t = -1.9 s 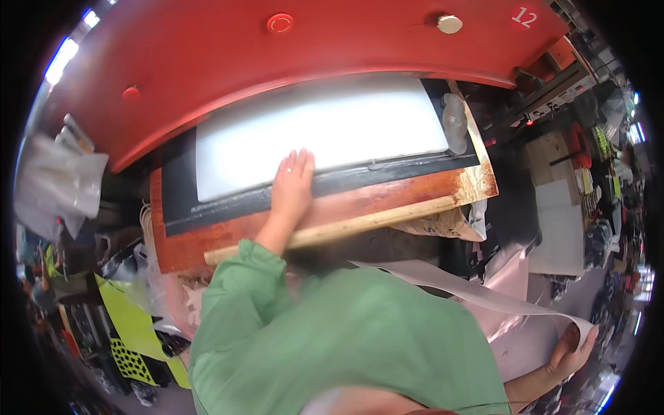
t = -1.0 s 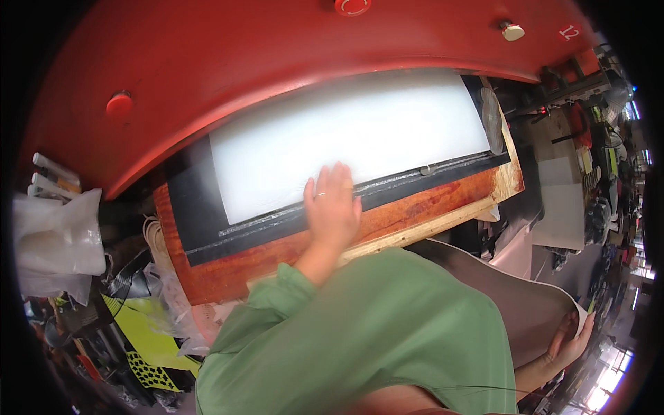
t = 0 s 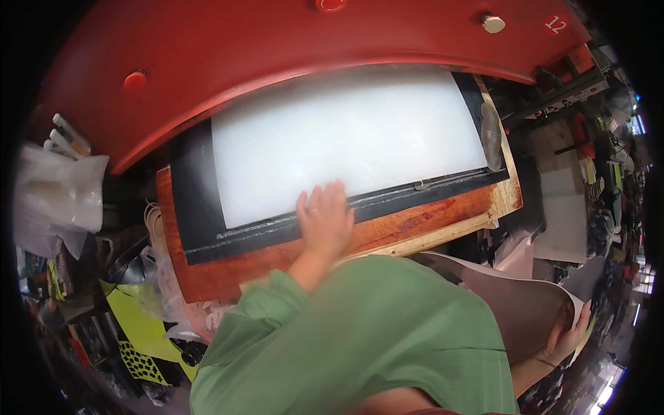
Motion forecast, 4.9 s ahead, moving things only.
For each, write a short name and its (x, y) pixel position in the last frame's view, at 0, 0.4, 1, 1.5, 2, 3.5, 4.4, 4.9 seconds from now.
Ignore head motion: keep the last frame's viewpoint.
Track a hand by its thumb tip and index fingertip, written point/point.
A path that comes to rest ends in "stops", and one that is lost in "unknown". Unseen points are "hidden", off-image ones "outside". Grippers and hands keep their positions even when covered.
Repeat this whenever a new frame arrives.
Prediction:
stack of white sheets: (348, 137) (348, 137) (348, 137) (348, 137) (348, 137) (345, 166) (360, 230) (356, 211)
large pink sheet: (519, 303) (513, 287) (498, 294) (516, 310) (535, 238) (517, 238) stops
left hand: (349, 210)/(339, 183) (350, 199)/(334, 175) (335, 119)/(319, 97) (315, 125)/(303, 109) (343, 221)/(323, 212) (238, 208)/(217, 181) (254, 318)/(226, 294) (277, 297)/(240, 277)
right hand: (587, 307)/(583, 301) (583, 303)/(577, 299) (577, 326)/(575, 320) (591, 316)/(587, 313) (608, 208)/(603, 204) (461, 140)/(482, 150) (482, 225)/(499, 223) (480, 218)/(494, 212)

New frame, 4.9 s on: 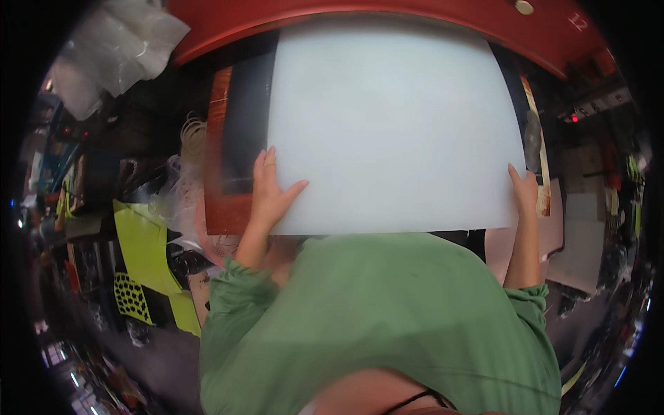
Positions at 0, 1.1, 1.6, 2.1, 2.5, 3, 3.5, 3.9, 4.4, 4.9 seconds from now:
stack of white sheets: (394, 130) (398, 126) (405, 118) (437, 141) (470, 175) (467, 171) (458, 168) (453, 166) (450, 163) (442, 160)
left hand: (299, 183)/(268, 149) (281, 158)/(268, 161) (283, 146)/(274, 148) (302, 153)/(297, 152) (368, 214)/(360, 202) (373, 224)/(364, 208) (374, 228)/(366, 211) (374, 229)/(365, 210) (372, 228)/(364, 211) (369, 239)/(342, 217)
right hand: (509, 166)/(521, 171) (523, 172)/(520, 180) (481, 212)/(462, 215) (513, 206)/(504, 198) (547, 218)/(540, 207) (540, 220)/(534, 209) (535, 220)/(528, 209) (531, 220)/(524, 209) (532, 222)/(524, 211) (530, 225)/(524, 217)

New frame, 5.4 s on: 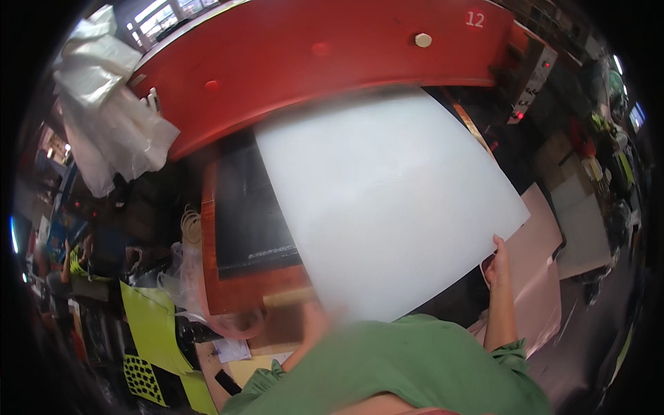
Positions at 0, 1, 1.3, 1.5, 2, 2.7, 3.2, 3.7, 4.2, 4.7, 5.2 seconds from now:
left hand: (342, 306)/(323, 304) (336, 300)/(333, 294) (335, 300)/(334, 294) (336, 300)/(335, 296) (337, 300)/(337, 294) (316, 297)/(298, 290) (358, 136)/(341, 118) (358, 131)/(351, 118) (354, 130)/(352, 126) (353, 131)/(350, 134) (354, 131)/(349, 132)
right hand: (495, 234)/(488, 233) (492, 234)/(487, 231) (493, 233)/(484, 231) (493, 233)/(485, 231) (493, 233)/(486, 231) (456, 192)/(475, 175) (450, 193)/(469, 177) unknown

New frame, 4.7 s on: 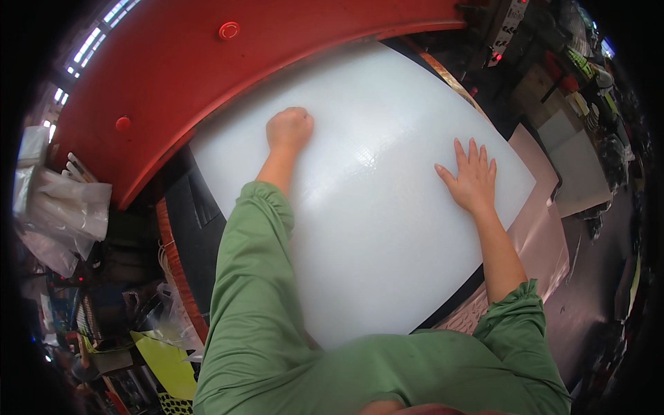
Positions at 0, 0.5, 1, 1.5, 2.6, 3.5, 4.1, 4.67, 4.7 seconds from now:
stack of white sheets: (363, 187) (364, 187) (363, 187) (366, 182) (372, 191) (375, 203) (372, 203) (366, 204) (365, 204)
left hand: (304, 115)/(302, 119) (305, 115)/(300, 117) (307, 114)/(294, 103) (312, 125)/(303, 111) (320, 324)/(308, 315) (338, 331)/(319, 316) (338, 331)/(319, 317) (321, 341)/(301, 332) (314, 339)/(293, 330)

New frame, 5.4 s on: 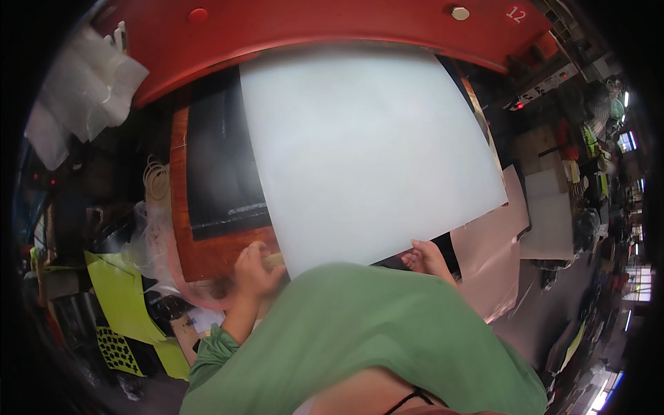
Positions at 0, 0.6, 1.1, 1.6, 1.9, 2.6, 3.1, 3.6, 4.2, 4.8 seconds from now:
stack of white sheets: (368, 156) (347, 135) (347, 117) (344, 122) (342, 117) (348, 114) (355, 111) stops
left hand: (284, 262)/(265, 246) (271, 253)/(255, 246) (244, 222)/(223, 210) (260, 199)/(232, 181) (258, 198)/(232, 181) (265, 169)/(239, 145) (292, 153)/(270, 125) (292, 153)/(271, 125) (293, 155)/(274, 129) (363, 164)/(373, 139)
right hand: (414, 240)/(405, 242) (384, 200)/(374, 201) (358, 162)/(352, 172) (358, 163)/(352, 174) (357, 160)/(348, 172) (435, 137)/(451, 129) (414, 123)/(431, 110) (413, 122)/(432, 110) (426, 181)/(444, 176) (422, 166)/(421, 168)

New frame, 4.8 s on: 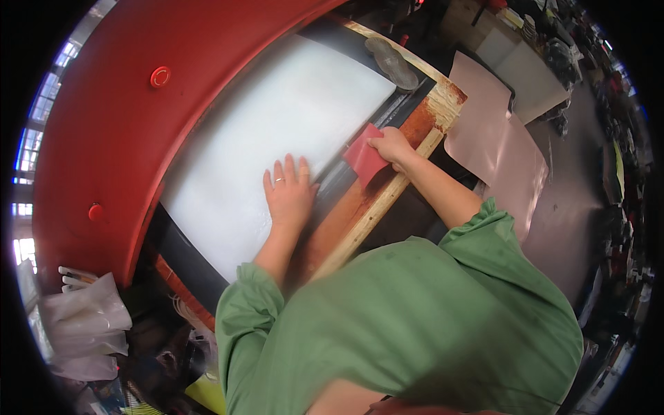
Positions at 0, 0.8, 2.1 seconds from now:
small red card: (365, 154) (339, 127) (368, 137)
left hand: (312, 184)/(301, 159) (331, 179)/(334, 170) (321, 178)/(327, 164)
right hand: (366, 139)/(367, 139) (357, 116)/(347, 120) (353, 165)/(349, 159)

